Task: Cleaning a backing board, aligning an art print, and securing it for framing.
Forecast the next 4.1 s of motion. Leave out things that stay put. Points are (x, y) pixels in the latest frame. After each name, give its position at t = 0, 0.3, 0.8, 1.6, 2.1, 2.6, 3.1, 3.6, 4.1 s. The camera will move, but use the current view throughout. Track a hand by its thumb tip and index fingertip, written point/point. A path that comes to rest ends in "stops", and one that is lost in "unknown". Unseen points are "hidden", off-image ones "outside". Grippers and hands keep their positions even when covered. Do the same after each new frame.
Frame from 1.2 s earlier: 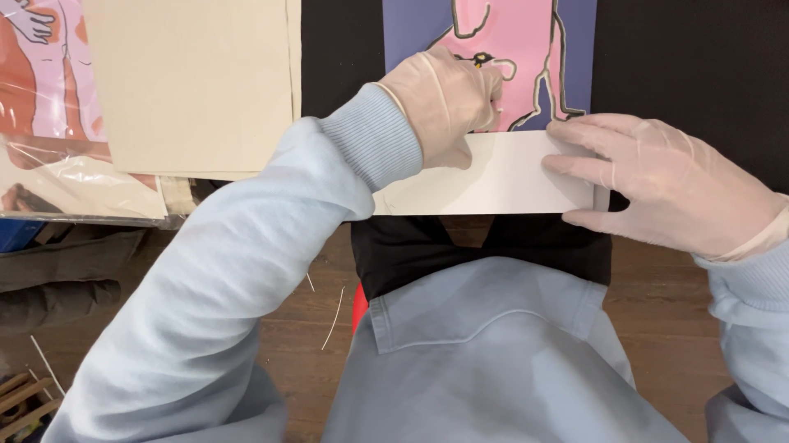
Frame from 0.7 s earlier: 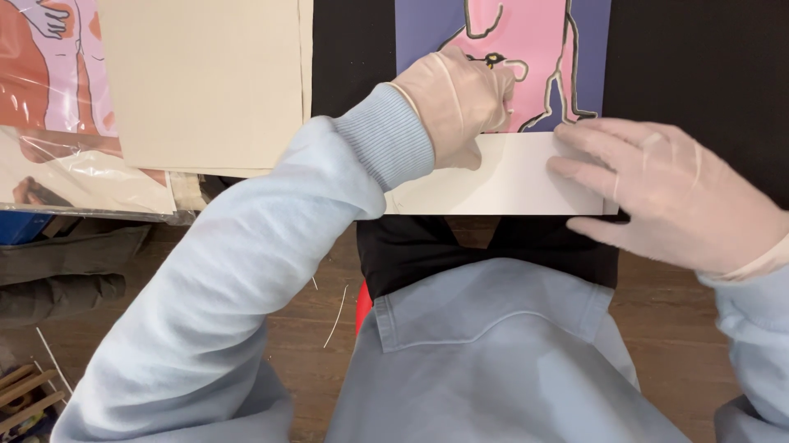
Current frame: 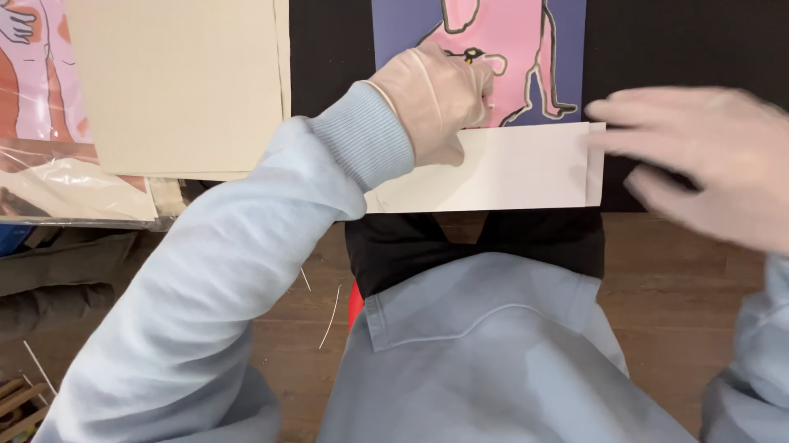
orange spring clamp: hidden hidden hidden outside outside (615, 276) (557, 277) (547, 255) (549, 230)
left hand: (443, 138)/(457, 115) (442, 143)/(459, 118) (437, 142)/(449, 118) (444, 198)/(465, 159) (449, 193)/(469, 156) (451, 185)/(475, 151) stops
right hand: (627, 183)/(592, 141) (543, 225)/(522, 187) (515, 202)/(493, 180) (609, 84)/(675, 37) outside (627, 308)/(581, 257) (556, 318)/(527, 275) (546, 300)/(528, 262) (548, 274)/(529, 240)

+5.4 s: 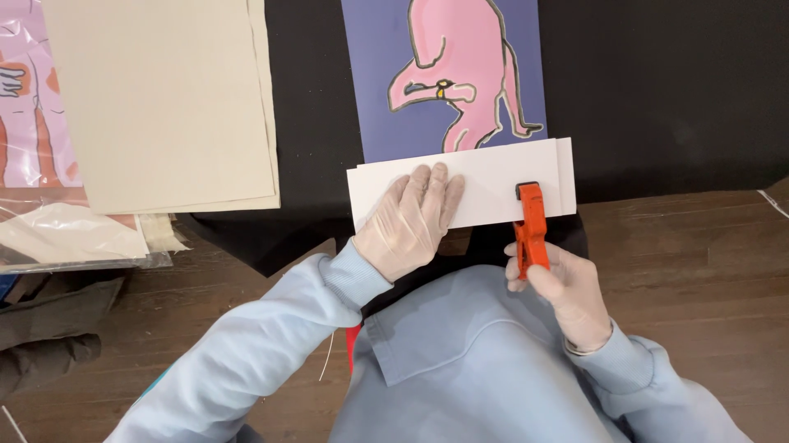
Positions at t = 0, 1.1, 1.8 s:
left hand: (435, 209)/(452, 171) (448, 234)/(443, 181) (425, 209)/(456, 172)
right hand: (530, 267)/(513, 254) (731, 157)/(733, 144) (602, 365)/(565, 315)

